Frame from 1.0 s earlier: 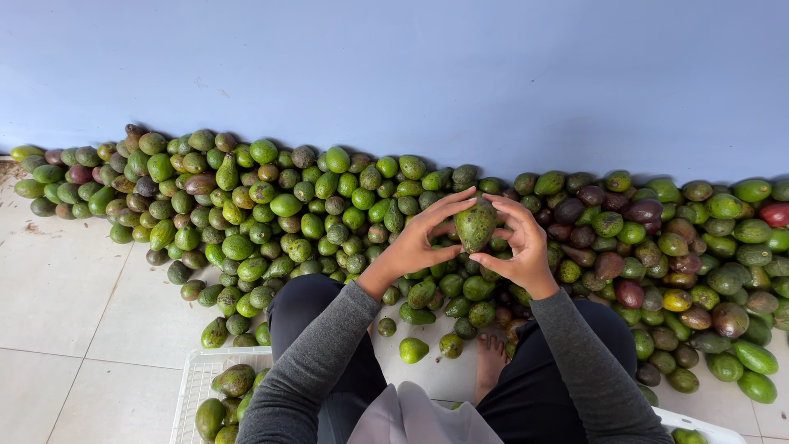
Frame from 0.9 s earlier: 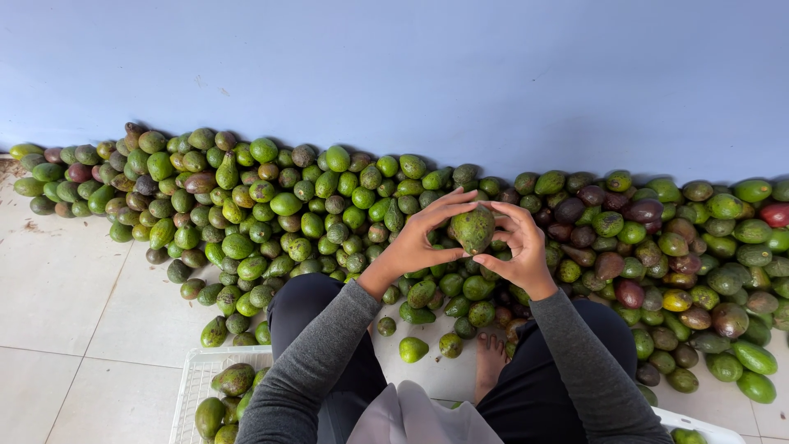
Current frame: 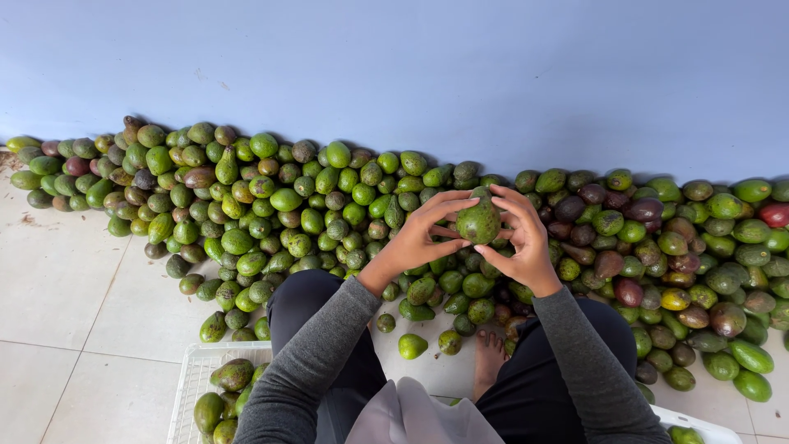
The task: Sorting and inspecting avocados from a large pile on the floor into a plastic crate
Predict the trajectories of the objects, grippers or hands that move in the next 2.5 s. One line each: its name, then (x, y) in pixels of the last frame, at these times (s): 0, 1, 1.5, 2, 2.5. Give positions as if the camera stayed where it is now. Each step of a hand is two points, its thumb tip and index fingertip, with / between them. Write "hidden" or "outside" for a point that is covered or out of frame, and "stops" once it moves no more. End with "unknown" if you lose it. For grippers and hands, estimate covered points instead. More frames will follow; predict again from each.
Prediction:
speckled green avocado: (478, 221) (458, 218) (468, 224) (472, 221) (447, 215)
left hand: (468, 240)/(477, 199) (450, 208)/(452, 190) (468, 231)/(473, 196) (474, 255)/(476, 189) (449, 241)/(450, 186)
right hand: (479, 242)/(494, 198) (468, 251)/(475, 202) (479, 238)/(485, 204) (472, 249)/(491, 198) (484, 229)/(491, 188)

